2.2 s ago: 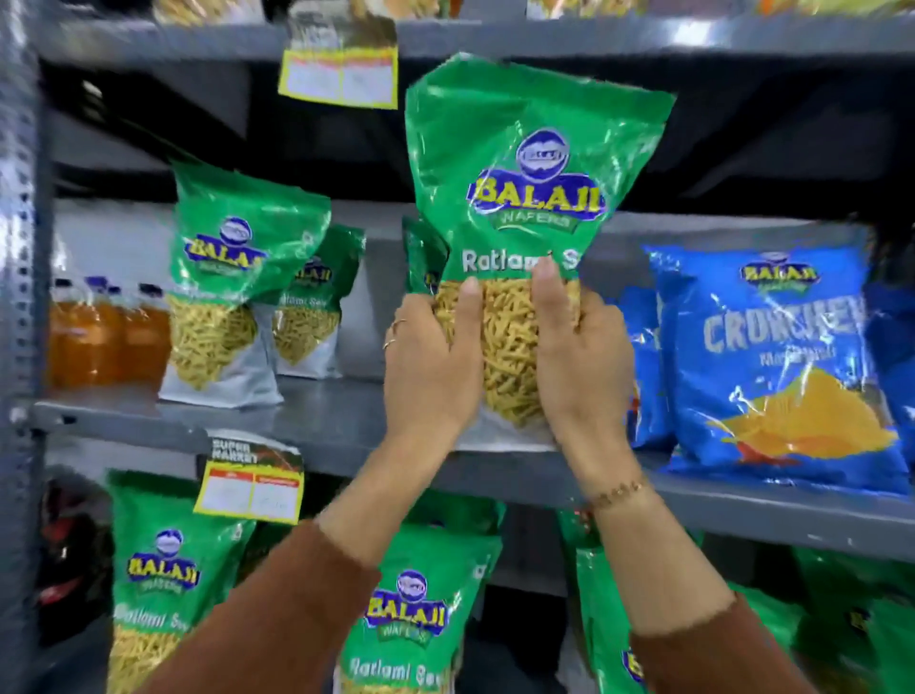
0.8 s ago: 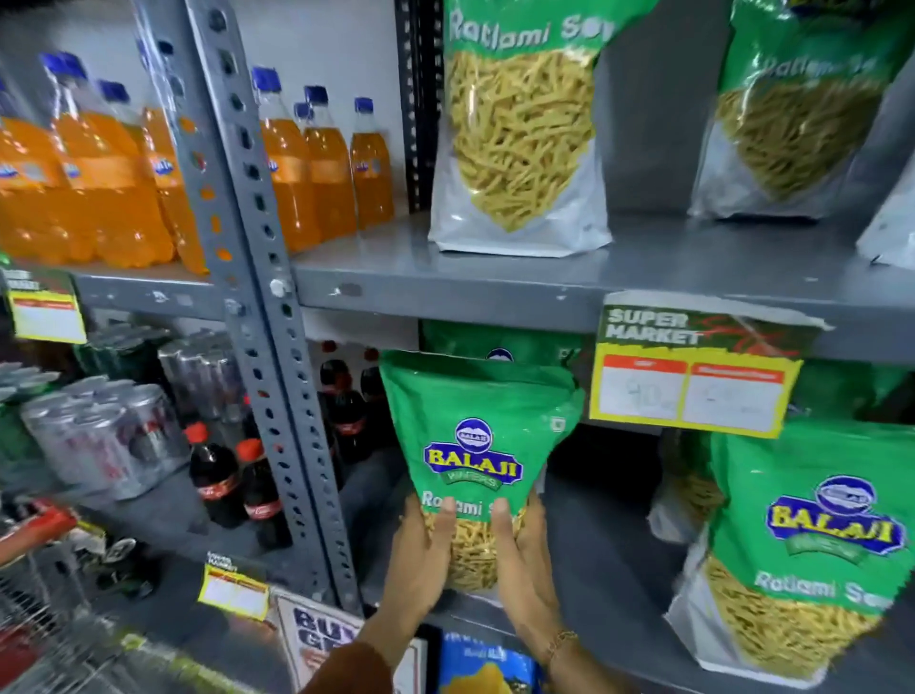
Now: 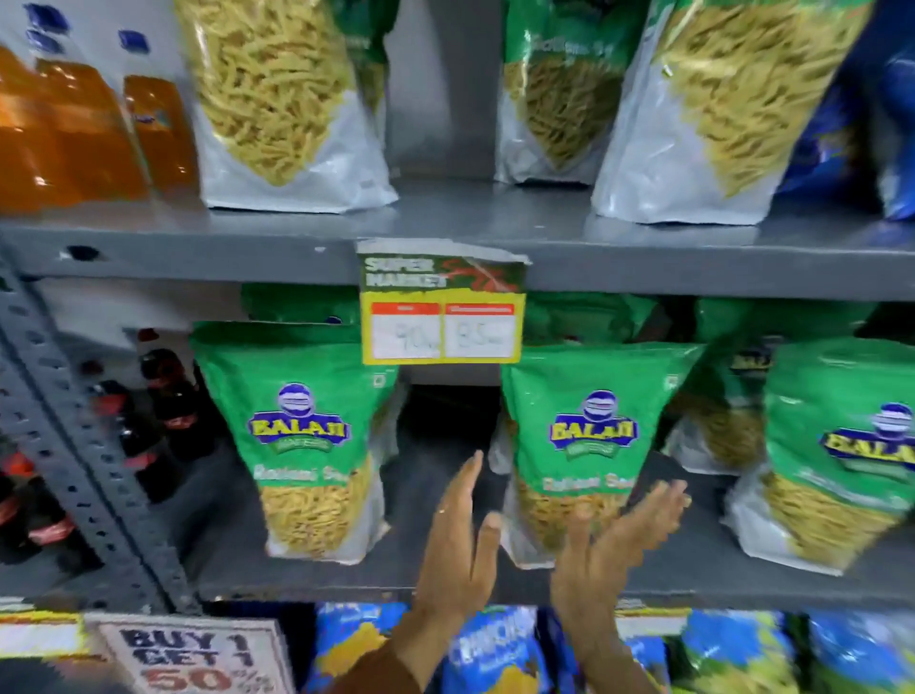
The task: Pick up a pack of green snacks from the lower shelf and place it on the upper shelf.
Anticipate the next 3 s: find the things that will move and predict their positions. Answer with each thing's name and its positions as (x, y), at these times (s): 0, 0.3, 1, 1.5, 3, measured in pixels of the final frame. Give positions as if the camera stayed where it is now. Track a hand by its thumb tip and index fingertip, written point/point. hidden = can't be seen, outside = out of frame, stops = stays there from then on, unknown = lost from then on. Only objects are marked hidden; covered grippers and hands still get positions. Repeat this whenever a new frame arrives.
green Balaji Ratlami Sev pack: (586, 446) (581, 443) (578, 447) (564, 449) (564, 449)
left hand: (497, 505)/(485, 452) (532, 460)/(540, 457) (535, 463)/(547, 476) (786, 524)/(750, 457) outside
right hand: (586, 498)/(658, 471) (610, 469)/(595, 458) (618, 477)/(600, 463) (789, 516)/(855, 488) outside

